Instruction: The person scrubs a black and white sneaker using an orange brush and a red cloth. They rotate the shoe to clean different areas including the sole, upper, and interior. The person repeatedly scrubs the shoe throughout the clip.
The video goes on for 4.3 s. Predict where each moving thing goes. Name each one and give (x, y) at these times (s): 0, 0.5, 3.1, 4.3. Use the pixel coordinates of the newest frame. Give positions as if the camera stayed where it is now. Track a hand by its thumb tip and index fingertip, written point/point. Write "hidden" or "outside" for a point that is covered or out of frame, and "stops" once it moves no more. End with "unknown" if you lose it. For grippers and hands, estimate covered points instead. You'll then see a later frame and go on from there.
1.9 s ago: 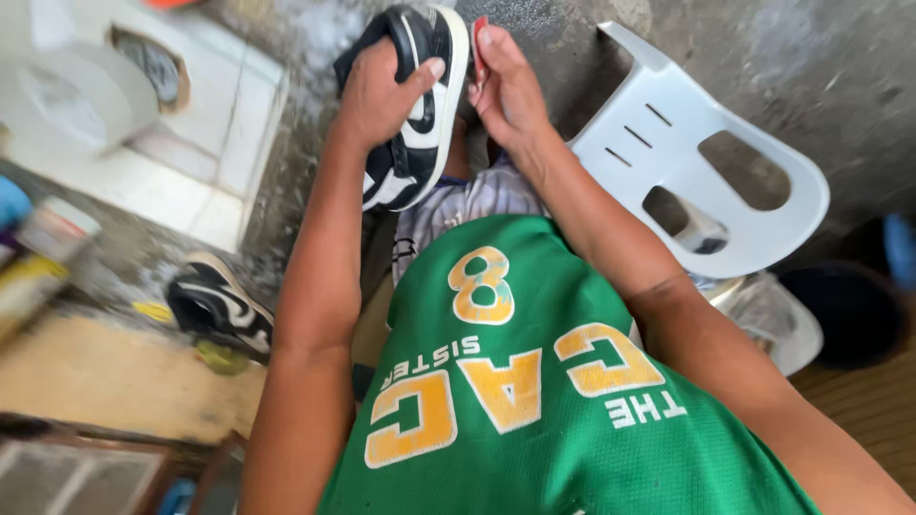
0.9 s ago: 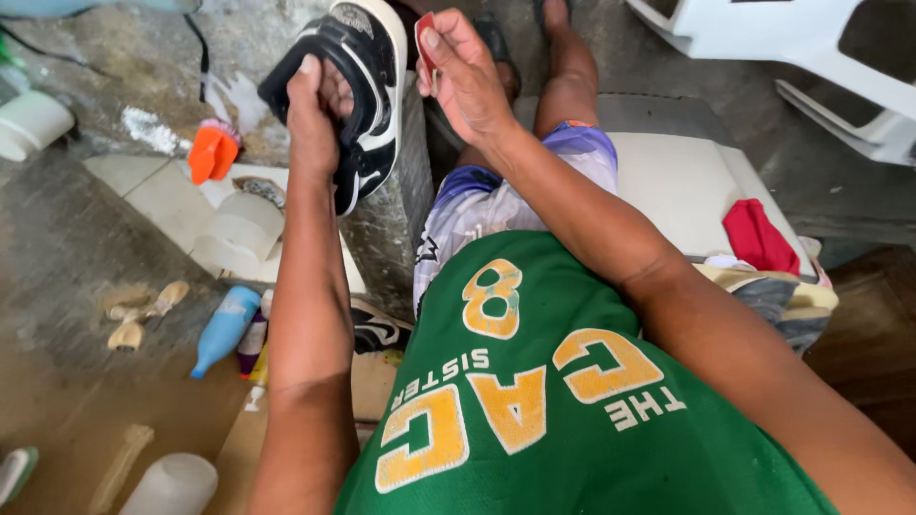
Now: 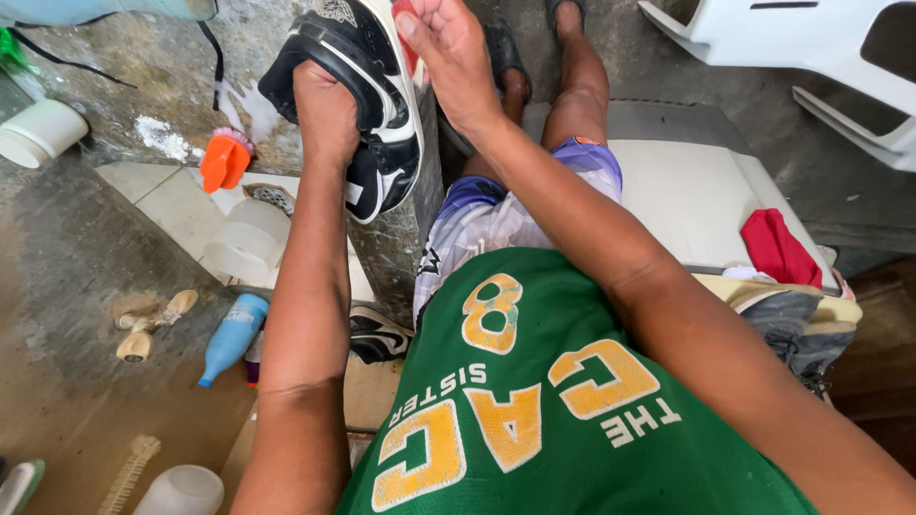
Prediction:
right hand: (404, 8)/(398, 5) outside/(404, 10) unknown

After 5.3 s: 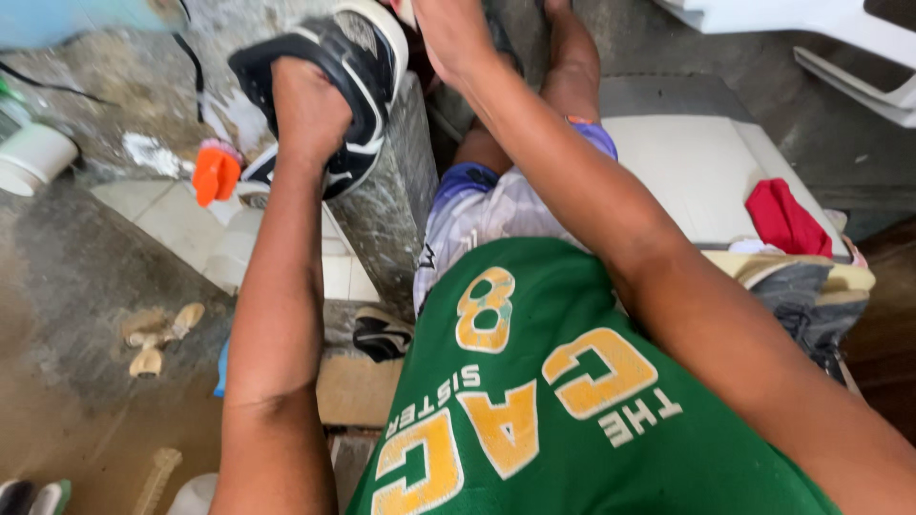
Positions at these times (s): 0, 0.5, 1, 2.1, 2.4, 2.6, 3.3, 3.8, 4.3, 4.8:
black and white sneaker: (343, 93) (341, 88) (338, 97) (332, 114) (331, 112) (344, 110) (335, 109) (341, 124) (319, 155) (336, 169)
small red scrubber: (380, 24) (378, 19) (398, 41) (405, 73) (409, 72) (412, 71) (401, 84) (390, 88) (378, 93) (345, 106)
left hand: (356, 65)/(354, 63) (367, 70)/(357, 66) (366, 80)/(355, 74) (359, 89)/(354, 79) (361, 95)/(356, 83) (364, 105)/(356, 97) (361, 110)/(348, 107) (358, 117)/(349, 121) (367, 155)/(357, 143) (394, 152)/(388, 136)

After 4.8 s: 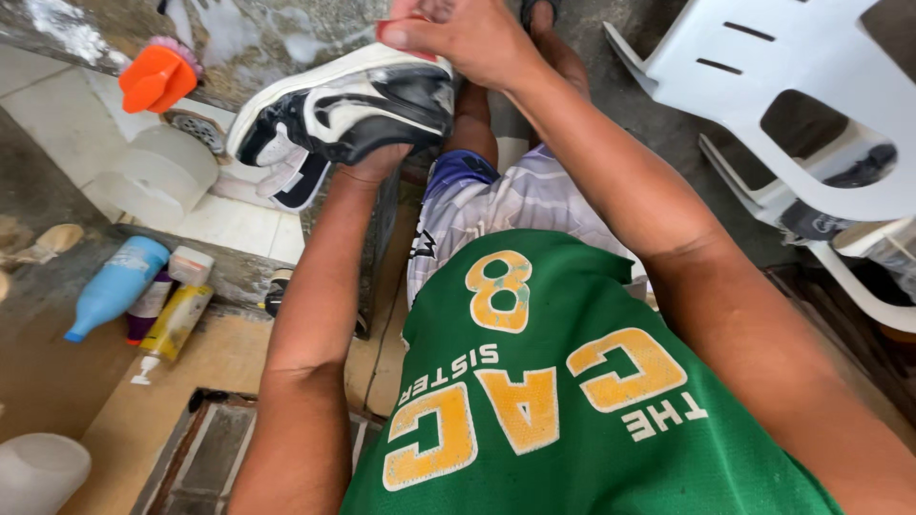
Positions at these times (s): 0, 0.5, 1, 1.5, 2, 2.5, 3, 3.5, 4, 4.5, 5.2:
black and white sneaker: (348, 106) (353, 98) (354, 88) (355, 80) (362, 73) (354, 74) (355, 76) (358, 65) (357, 77) (353, 89) (346, 89)
small red scrubber: (405, 39) (463, 44) (449, 21) (467, 34) (485, 47) (444, 13) (453, 25) (485, 57) (483, 41) (465, 37) (478, 23)
left hand: (419, 108)/(417, 89) (422, 124)/(421, 102) (421, 110)/(419, 91) (424, 101)/(416, 87) (430, 98)/(421, 83) (428, 98)/(417, 80) (431, 97)/(421, 78) (429, 96)/(420, 72) (429, 93)/(423, 71) (428, 113)/(429, 96) (414, 110)/(410, 95)
right hand: (395, 33)/(402, 32) (432, 28)/(441, 28) (451, 21)/(454, 25) (449, 16)/(442, 24) (463, 18)/(463, 30) (437, 22)/(463, 34) (457, 34)/(469, 52) (472, 40)/(479, 50) (458, 22)/(459, 25) (445, 30)/(447, 28) (432, 15)/(430, 14)

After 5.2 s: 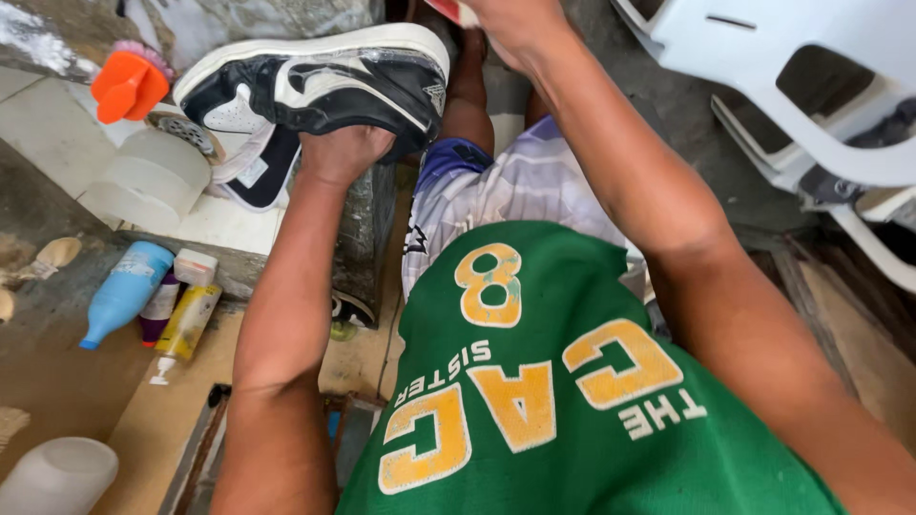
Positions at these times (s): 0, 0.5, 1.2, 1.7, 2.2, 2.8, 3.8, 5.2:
black and white sneaker: (321, 89) (316, 97) (330, 100) (326, 95) (331, 94) (328, 101) (326, 99) (356, 137)
small red scrubber: (449, 10) (382, 15) (412, 68) (360, 59) (394, 67) (401, 58) hidden (396, 139)
left hand: (393, 105)/(388, 89) (394, 108)/(381, 83) (397, 125)/(384, 91) (395, 127)/(382, 95) (402, 129)/(384, 85) (392, 138)/(379, 97) (386, 128)/(377, 89) (327, 126)/(334, 98)
right hand: (399, 6)/(398, 3) (379, 19)/(382, 23) (389, 63)/(399, 59) (371, 72)/(384, 53) (376, 70)/(405, 51) (411, 60)/(424, 49) unknown

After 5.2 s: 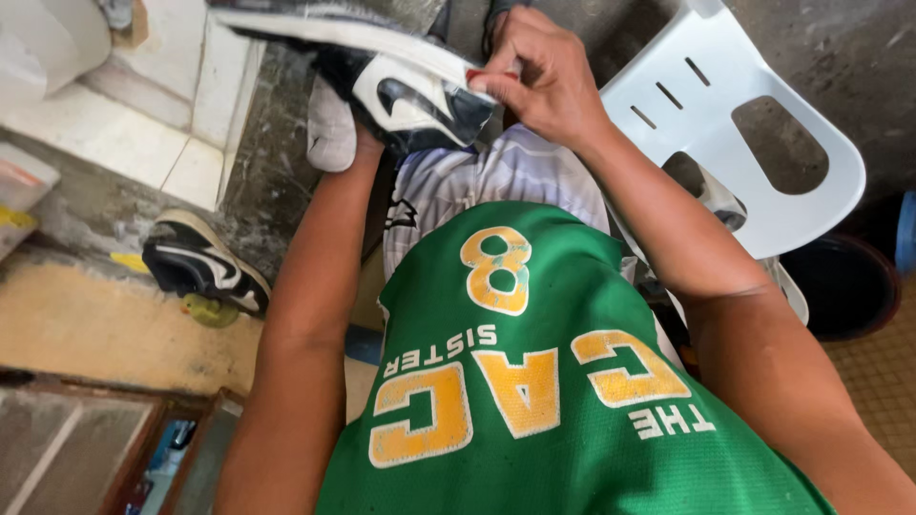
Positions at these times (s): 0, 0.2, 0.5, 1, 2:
black and white sneaker: (372, 79) (373, 73) (384, 73) (384, 72) (393, 75)
small red scrubber: (487, 80) (418, 31) (458, 59) (471, 74) hidden
left hand: (345, 52)/(364, 27) (346, 40)/(367, 15) (364, 44)/(365, 7) (381, 44)/(359, 3) (387, 45)/(372, 18)
right hand: (459, 81)/(480, 70) (429, 43)/(443, 31) (472, 65)/(483, 63) (441, 72)/(465, 66) (407, 32)/(430, 25)

